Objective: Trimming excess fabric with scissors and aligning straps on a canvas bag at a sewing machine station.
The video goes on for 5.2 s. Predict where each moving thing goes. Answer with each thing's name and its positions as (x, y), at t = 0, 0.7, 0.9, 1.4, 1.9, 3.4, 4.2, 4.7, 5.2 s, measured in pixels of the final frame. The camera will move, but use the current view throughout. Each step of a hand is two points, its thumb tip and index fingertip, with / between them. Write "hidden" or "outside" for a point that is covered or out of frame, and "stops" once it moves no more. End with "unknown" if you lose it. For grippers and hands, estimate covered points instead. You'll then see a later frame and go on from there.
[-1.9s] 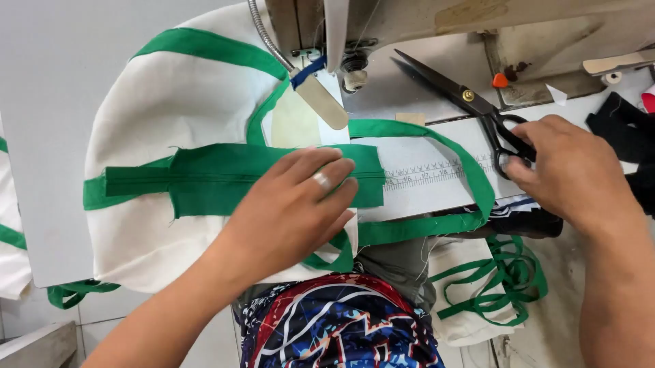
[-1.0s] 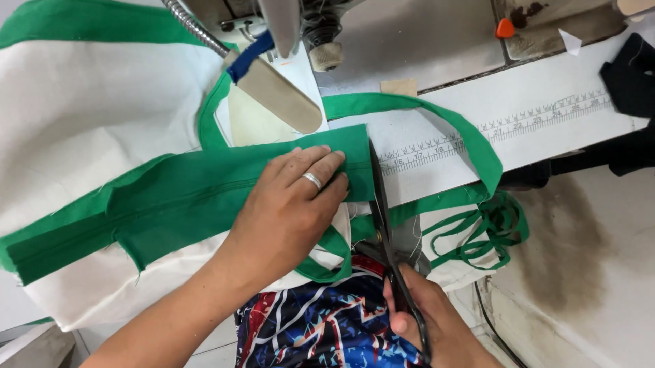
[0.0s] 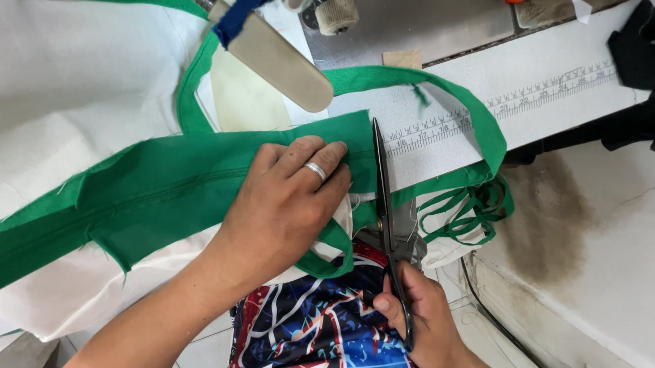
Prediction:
black tailor scissors: (387, 235) (425, 247) (501, 179) (495, 191) (486, 217) (471, 202) (494, 190) (532, 141) (489, 204)
green zipper fabric panel: (189, 192) (186, 194) (195, 193) (204, 188) (230, 153) (238, 152) (233, 154) (240, 151) (239, 152)
left hand: (334, 168)/(338, 177) (346, 184)/(331, 174) (349, 186)/(334, 171) (345, 189)/(339, 180) (350, 212)/(359, 207) (356, 224)/(373, 212) (356, 236)/(371, 201) (369, 216)/(357, 197) (351, 201)/(379, 186)
right hand: (375, 293)/(383, 297) (456, 313)/(423, 303) (494, 252)/(497, 233) (536, 258)/(521, 247) (538, 269)/(508, 260) (491, 264)/(534, 230) (536, 263)/(532, 240) (578, 220)/(571, 198) (537, 262)/(546, 241)

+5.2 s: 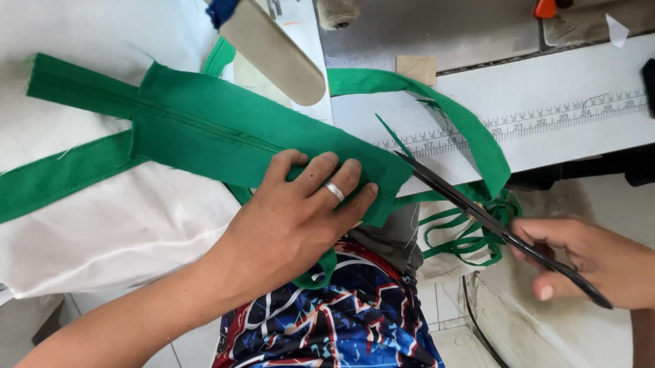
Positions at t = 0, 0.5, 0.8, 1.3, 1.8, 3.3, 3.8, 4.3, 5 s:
black tailor scissors: (489, 221) (488, 214) (486, 214) (547, 148) (526, 39) stops
green zipper fabric panel: (233, 133) (231, 132) (230, 134) (233, 136) (221, 142) (188, 197) (62, 163) outside (310, 314)
green zipper fabric strip: hidden hidden hidden hidden hidden hidden outside (585, 40) (596, 44)
left hand: (342, 197)/(372, 185) (339, 195)/(368, 186) (341, 197)/(370, 188) (367, 214)/(354, 189) (322, 172)/(325, 193) unknown
right hand: (532, 287)/(545, 267) (510, 272)/(557, 256) (508, 279)/(550, 254) (544, 213)/(566, 203) (509, 184)/(523, 119) unknown

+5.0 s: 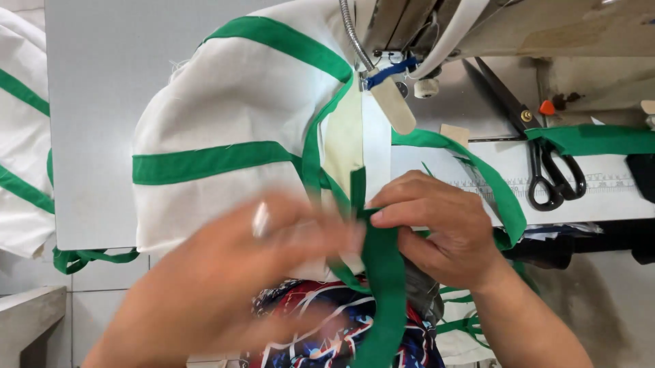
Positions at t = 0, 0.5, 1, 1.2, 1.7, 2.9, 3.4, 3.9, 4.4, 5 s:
green zipper fabric panel: (383, 266) (376, 217) (341, 193) (340, 192) (342, 198) (346, 192) (350, 181) (354, 186) stops
white canvas bag with green straps: (251, 138) (251, 138) (245, 144) (242, 143) (242, 152) (250, 155) (242, 158) (242, 162) stops
left hand: (336, 322)/(357, 242) (363, 154)/(355, 165) (343, 104)/(328, 109) (342, 101)/(322, 106) (324, 109)/(319, 100) (314, 76)/(334, 88) (343, 158)/(338, 120) (351, 164)/(340, 124) (357, 168)/(342, 116) (360, 166)/(350, 113)
right hand: (395, 214)/(375, 223) (393, 183)/(374, 177) (362, 173)/(370, 153) (365, 173)/(372, 159) (381, 167)/(380, 175) (373, 172)/(364, 162) (380, 167)/(374, 152) (376, 169)/(368, 154) (385, 165)/(382, 151) (373, 170)/(362, 156)

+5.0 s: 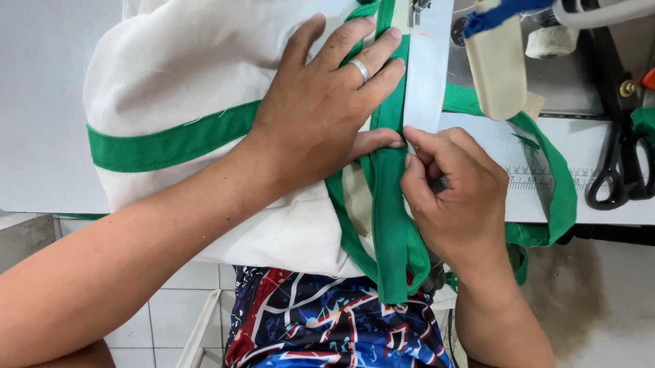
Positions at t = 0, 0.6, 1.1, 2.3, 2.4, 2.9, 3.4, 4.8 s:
white canvas bag with green straps: (244, 123) (241, 126) (239, 127) (238, 118) (238, 116) (237, 119) (236, 117) (231, 107)
left hand: (394, 140)/(395, 65) (396, 135)/(398, 51) (393, 137)/(406, 57) (390, 147)/(404, 78) (391, 147)/(404, 78) (387, 146)/(404, 78) (386, 143)/(403, 79) (389, 133)/(400, 69)
right hand: (414, 152)/(404, 132) (414, 152)/(401, 130) (411, 153)/(397, 131) (405, 157)/(395, 130) (404, 157)/(396, 129) (401, 160)/(394, 132) (430, 79)/(419, 38) unknown

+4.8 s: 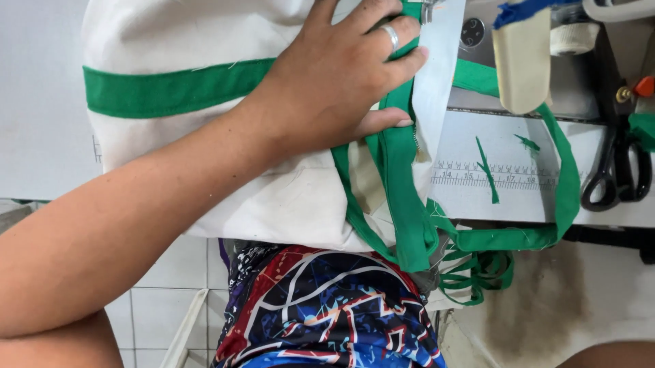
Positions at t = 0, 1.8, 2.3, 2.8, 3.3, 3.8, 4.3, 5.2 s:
green zipper fabric panel: (397, 148) (405, 146) (405, 143) (402, 118) (407, 115) (400, 123) (398, 126) (391, 133)
white canvas bag with green straps: (241, 87) (248, 101) (239, 97) (244, 85) (267, 85) (266, 116) (269, 120) (261, 121)
left hand: (400, 122)/(415, 56) (403, 126)/(419, 54) (404, 123)/(422, 49) (398, 144)/(423, 42) (385, 237)/(378, 162) (355, 260)/(339, 252) (388, 204)/(386, 196) (361, 221)/(360, 204)

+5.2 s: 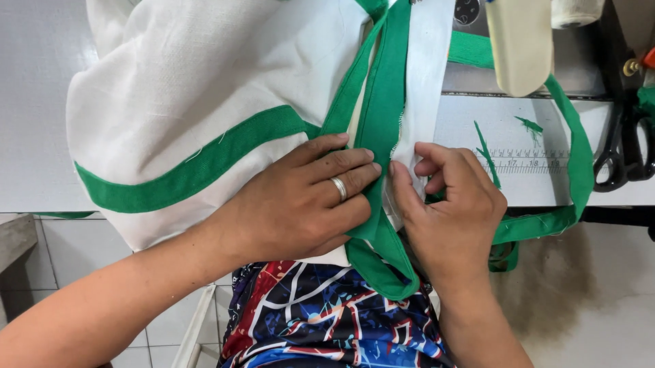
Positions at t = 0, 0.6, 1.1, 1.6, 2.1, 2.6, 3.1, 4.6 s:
green zipper fabric panel: (381, 125) (382, 130) (386, 119) (388, 118) (389, 114) (394, 82) (388, 135) (400, 101)
white canvas bag with green straps: (241, 123) (236, 128) (237, 120) (242, 115) (245, 110) (232, 113) (236, 112) (240, 86)
left hand: (356, 221)/(353, 204) (366, 209)/(352, 206) (370, 202)/(361, 209) (374, 203)/(369, 211) (376, 202)/(367, 211) (410, 175)/(413, 148) (408, 155)/(410, 90) (422, 112)/(423, 31)
right hand: (398, 159)/(417, 147) (407, 162)/(411, 150) (415, 169)/(415, 141) (415, 169)/(404, 145) (414, 168)/(399, 145) (416, 183)/(402, 170) (431, 94)/(433, 67) (595, 66)/(568, 51)

